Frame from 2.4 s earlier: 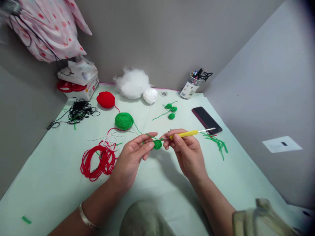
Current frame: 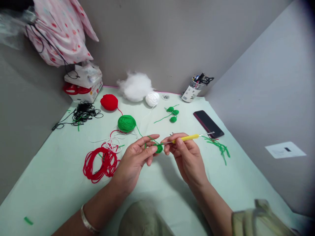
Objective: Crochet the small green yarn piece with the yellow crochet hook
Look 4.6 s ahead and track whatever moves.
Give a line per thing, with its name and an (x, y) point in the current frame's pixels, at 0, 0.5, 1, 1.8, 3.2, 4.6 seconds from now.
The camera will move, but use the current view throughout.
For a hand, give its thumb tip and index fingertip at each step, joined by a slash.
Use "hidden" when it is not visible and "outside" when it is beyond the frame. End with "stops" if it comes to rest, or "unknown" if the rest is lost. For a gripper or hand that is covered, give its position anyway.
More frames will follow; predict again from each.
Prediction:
yellow crochet hook: (187, 138) (192, 147) (181, 169) (192, 140) (187, 138) (189, 140)
right hand: (178, 137)/(171, 140) (174, 144)/(165, 144) (165, 153)/(156, 149) (176, 139)/(170, 141) (177, 136)/(170, 141) (176, 140)/(168, 143)

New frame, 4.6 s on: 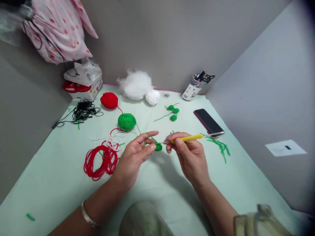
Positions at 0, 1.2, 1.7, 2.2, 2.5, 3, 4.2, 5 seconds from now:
yellow crochet hook: (190, 138) (187, 134) (162, 128) (157, 127) (153, 125) (165, 122) (188, 109) (143, 131)
small green crochet piece: (158, 147) (156, 147) (143, 137) (140, 135) (137, 135) (149, 132) (180, 114) (128, 139)
translucent water bottle with green lid: (146, 224) (146, 224) (146, 224) (189, 173) (189, 150) (183, 161) (192, 146) (219, 85)
left hand: (158, 143)/(157, 133) (158, 145)/(159, 139) (143, 134)/(139, 134) (141, 133)/(137, 132) (137, 131)/(135, 132) (150, 128)/(146, 129) (179, 110)/(172, 112) (128, 135)/(123, 138)
right hand: (176, 138)/(168, 141) (176, 135)/(171, 139) outside/(135, 206) (216, 200)/(182, 144) (191, 168)/(184, 146) (264, 169)/(208, 134) (178, 137)/(178, 132) (221, 73)/(221, 70)

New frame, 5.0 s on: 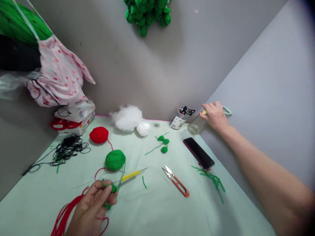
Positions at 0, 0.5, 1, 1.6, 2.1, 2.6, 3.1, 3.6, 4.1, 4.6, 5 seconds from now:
yellow crochet hook: (131, 176) hidden hidden (144, 180) (171, 205) (161, 214) (166, 191) outside (166, 202) (166, 198) (170, 189)
small green crochet piece: (113, 188) hidden hidden (118, 190) (137, 201) (137, 198) (139, 201) (136, 201) (138, 204) stops
translucent water bottle with green lid: (200, 121) (192, 119) stops
black smartphone: (199, 153) (199, 153) (197, 150) (199, 131) stops
right hand: (199, 111)/(199, 108) (194, 116)/(202, 107) (190, 144)/(199, 137) (194, 127)/(204, 124) (148, 197)/(141, 197) (142, 201)/(136, 195) (155, 190)/(147, 192) (145, 217)/(131, 212) (149, 199)/(140, 200) (152, 196)/(143, 198) (158, 189)/(149, 195)

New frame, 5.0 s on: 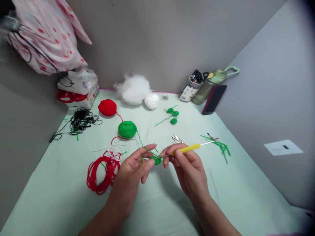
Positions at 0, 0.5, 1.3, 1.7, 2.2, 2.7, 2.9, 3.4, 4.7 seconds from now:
yellow crochet hook: (188, 149) (176, 195) (196, 156) (188, 151) (176, 195) (187, 172) (190, 170) (188, 149) (187, 163)
right hand: (176, 149)/(167, 154) (164, 170)/(151, 165) (173, 156)/(165, 155) (175, 151)/(166, 154) (164, 171)/(151, 165) (164, 162)/(155, 159) (169, 162)/(160, 158) (174, 150)/(166, 154) (164, 160)/(156, 158)

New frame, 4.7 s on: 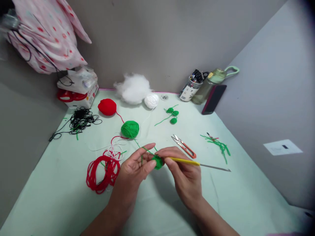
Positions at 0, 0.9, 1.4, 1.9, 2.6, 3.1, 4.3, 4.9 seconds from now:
yellow crochet hook: (186, 161) (186, 147) (169, 196) (190, 157) (191, 160) (185, 148) (186, 154) (182, 158)
small green crochet piece: (158, 163) (156, 162) (157, 160) (151, 159) (151, 159) (156, 161) (153, 161) (156, 162)
left hand: (158, 157)/(155, 145) (155, 158)/(155, 148) (157, 158)/(152, 144) (152, 153)/(150, 143) (154, 155)/(154, 146) (155, 158)/(155, 147) (153, 155)/(151, 145) (155, 157)/(152, 146)
right hand: (163, 159)/(155, 157) (174, 149)/(166, 154) (161, 170)/(149, 164) (171, 154)/(164, 157) (168, 157)/(161, 155) (173, 147)/(165, 152) (169, 154)/(162, 157) (166, 155)/(159, 157)

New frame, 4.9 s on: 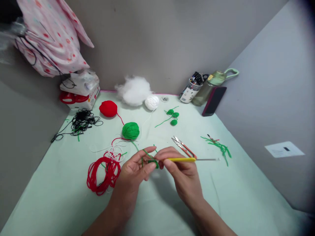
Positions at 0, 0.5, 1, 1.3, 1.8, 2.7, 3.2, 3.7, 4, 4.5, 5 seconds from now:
yellow crochet hook: (182, 160) (188, 152) (170, 196) (184, 161) (185, 158) (183, 157) (182, 160) (185, 150) (192, 156) (197, 166) (191, 171)
right hand: (167, 157)/(159, 158) (173, 153)/(164, 157) (163, 169)/(151, 165) (167, 158)/(160, 160) (169, 157)/(162, 159) (168, 157)/(161, 159) (165, 160)/(159, 159) (175, 152)/(167, 157) (176, 156)/(166, 160) (172, 162)/(163, 161) (169, 164)/(159, 162)

